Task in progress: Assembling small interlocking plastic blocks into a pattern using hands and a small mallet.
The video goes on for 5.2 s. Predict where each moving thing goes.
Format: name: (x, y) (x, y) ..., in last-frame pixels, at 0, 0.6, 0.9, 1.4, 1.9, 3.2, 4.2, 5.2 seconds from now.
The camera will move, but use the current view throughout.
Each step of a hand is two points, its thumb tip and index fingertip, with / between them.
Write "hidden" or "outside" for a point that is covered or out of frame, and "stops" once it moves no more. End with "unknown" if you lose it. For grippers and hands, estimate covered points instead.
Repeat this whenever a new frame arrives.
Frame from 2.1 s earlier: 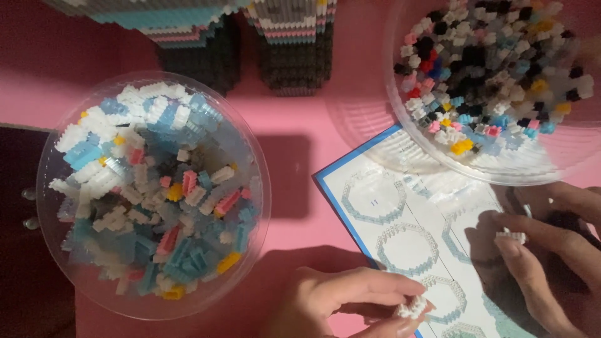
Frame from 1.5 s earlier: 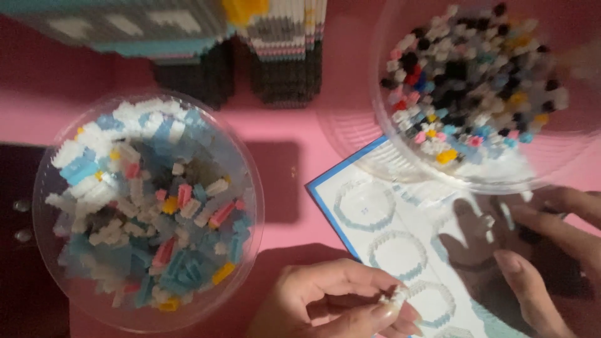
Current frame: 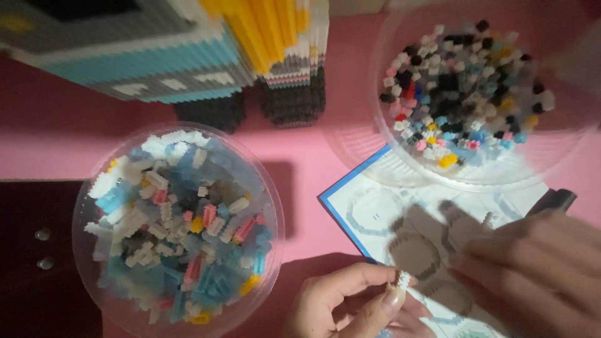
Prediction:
curved white and pale blue block assembly: (401, 284) (395, 278) (396, 278) (395, 297) (400, 300) (404, 296) (407, 311) outside
tiny white block: hidden (426, 264) (428, 265) (417, 289) (416, 290) (415, 288) (417, 304) (409, 295)
left hand: (402, 293)/(413, 286) (397, 285)/(410, 277) (397, 281)/(409, 275) (400, 287)/(417, 287) (405, 291)/(426, 288) (406, 293)/(426, 288) (408, 311)/(427, 298) (399, 302)/(421, 308)
right hand: (450, 265)/(460, 266) (431, 269)/(428, 251) (437, 266)/(434, 248) (423, 300)/(416, 280) (420, 304)/(418, 280) (414, 297)/(415, 287) (428, 308)/(411, 300) (183, 257)/(175, 248)

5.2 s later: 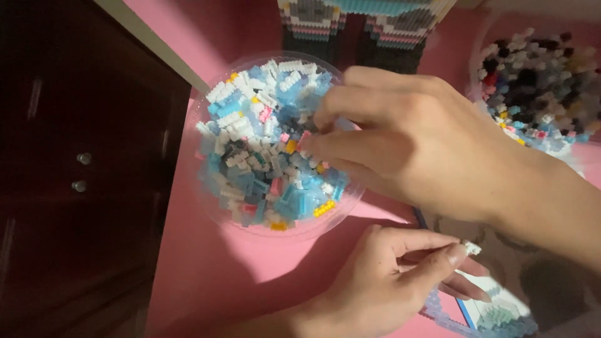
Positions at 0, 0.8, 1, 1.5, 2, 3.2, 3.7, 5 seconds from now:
curved white and pale blue block assembly: (435, 305) (437, 285) (436, 270) (466, 244) (460, 250) (455, 249) (455, 248) (444, 257)
tiny white block: (473, 249) (468, 235) (467, 229) (473, 241) hidden hidden hidden hidden
small white block: hidden (588, 293) (568, 278) (561, 251) (512, 250) (475, 252) (475, 249) (475, 267)
left hand: (465, 251)/(480, 263) (460, 240)/(474, 242) (459, 231)/(469, 238) (465, 234)/(477, 250) (455, 241)/(471, 257) (455, 242)/(463, 270) (459, 242)/(469, 272) (460, 256)/(472, 291)
right hand: (312, 154)/(307, 145) (572, 286)/(562, 303) (563, 292)/(574, 275) (560, 252)/(554, 242) (505, 264)/(496, 246) (483, 267)/(472, 243) (475, 269)/(479, 250) (482, 283)/(469, 255)

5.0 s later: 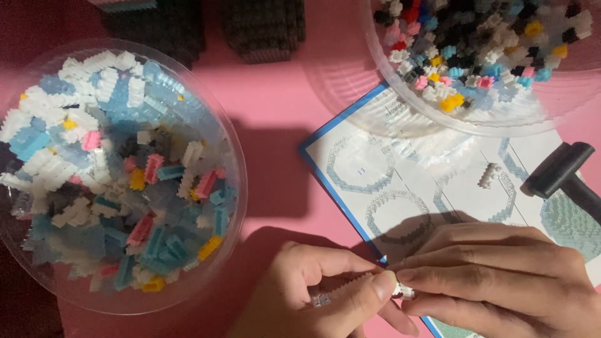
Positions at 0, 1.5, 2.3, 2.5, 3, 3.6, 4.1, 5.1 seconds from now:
curved white and pale blue block assembly: (371, 280) (384, 269) outside outside outside (341, 312) (335, 307) (336, 310)
small white block: (406, 292) hidden hidden (430, 300) (427, 300) (410, 289) (408, 273) (405, 273)
left hand: (390, 276)/(407, 319) (405, 262)/(420, 294) (397, 280)/(412, 298) (406, 289)/(413, 311) (410, 307)/(427, 303) (405, 289)/(432, 285) (395, 275)/(413, 280) (397, 281)/(414, 300)
right hand: (414, 316)/(399, 276) (433, 327)/(396, 279) outside/(418, 303) outside/(435, 287) (435, 320)/(401, 288) (421, 301)/(388, 280) (411, 285)/(410, 280) (409, 283)/(416, 284)

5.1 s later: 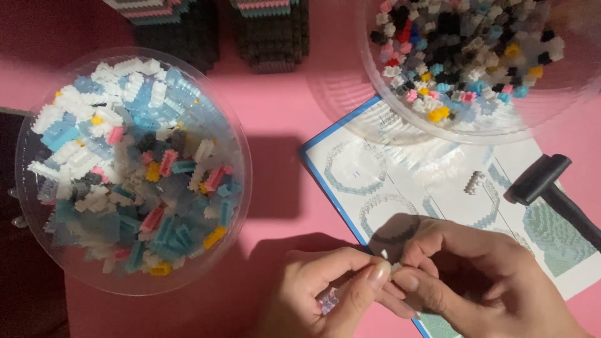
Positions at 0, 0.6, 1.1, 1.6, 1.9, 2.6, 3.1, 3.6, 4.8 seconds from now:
curved white and pale blue block assembly: (331, 300) (329, 296) (331, 304) (366, 301) (365, 290) (367, 290) (376, 242) (359, 274) (336, 271)
short white block strip: (475, 182) (475, 182) (475, 182) (485, 183) (492, 183) (481, 180) (467, 218) (435, 250) (411, 270)
small white block: (396, 269) (399, 273) (393, 251) (385, 224) (373, 209) (380, 214) (391, 236) hidden hidden
left hand: (386, 269)/(402, 290) (384, 269)/(402, 291) (398, 288)/(408, 295) (365, 234)/(397, 234) (352, 215)/(390, 215) (355, 221)/(396, 221) (365, 234)/(398, 248) (394, 267)/(411, 275) (384, 252)/(389, 286)
right hand: (400, 278)/(406, 279) (416, 273)/(411, 280) (409, 291)/(407, 283) (480, 179)/(483, 168) (469, 195)/(495, 164) (482, 182)/(484, 172) (462, 231)/(461, 210) (434, 270)/(422, 242) (419, 280)/(417, 269)

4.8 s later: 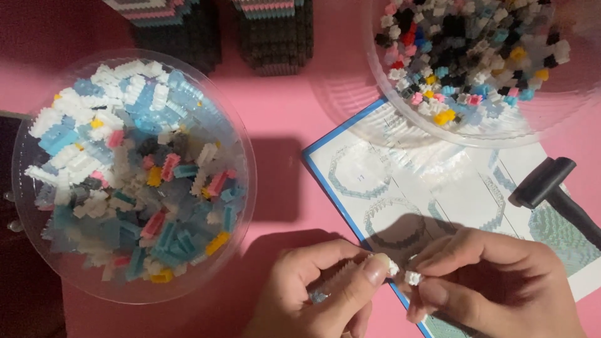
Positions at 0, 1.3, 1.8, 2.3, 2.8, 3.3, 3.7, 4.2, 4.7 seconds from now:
curved white and pale blue block assembly: (336, 280) (331, 278) (330, 281) (332, 281) (391, 324) (392, 321) (391, 315) (392, 302) (391, 276)
short white block strip: (412, 278) (395, 260) (396, 260) (394, 262) (424, 260) (440, 253) (435, 249) (426, 234) (425, 231)
left hand: (385, 260)/(390, 294) (376, 256)/(378, 299) (391, 238)/(408, 281) (400, 250)/(423, 287) (407, 300)/(422, 287) (401, 297)/(411, 296) (408, 299)/(419, 297) (402, 283)/(413, 277) (393, 290)/(413, 288)
right hand: (420, 288)/(419, 277) (403, 276)/(405, 278) (400, 274)/(403, 274) (395, 280)/(398, 272) (441, 268)/(440, 263) (486, 314)/(470, 292) (458, 308)/(421, 270) (448, 288)/(414, 257) (425, 288)/(405, 267)

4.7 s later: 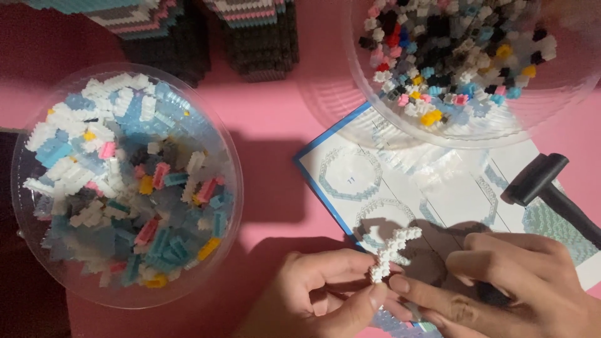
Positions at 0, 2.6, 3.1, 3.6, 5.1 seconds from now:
curved white and pale blue block assembly: (379, 277) (384, 291) (384, 291) (384, 291) (391, 292)
short white block strip: (410, 233) (396, 217) (396, 217) (396, 217) hidden
right hand: (413, 288)/(392, 269) (416, 267)/(395, 245) (413, 262)/(393, 237) (421, 254)/(403, 226) (420, 231)/(425, 201)

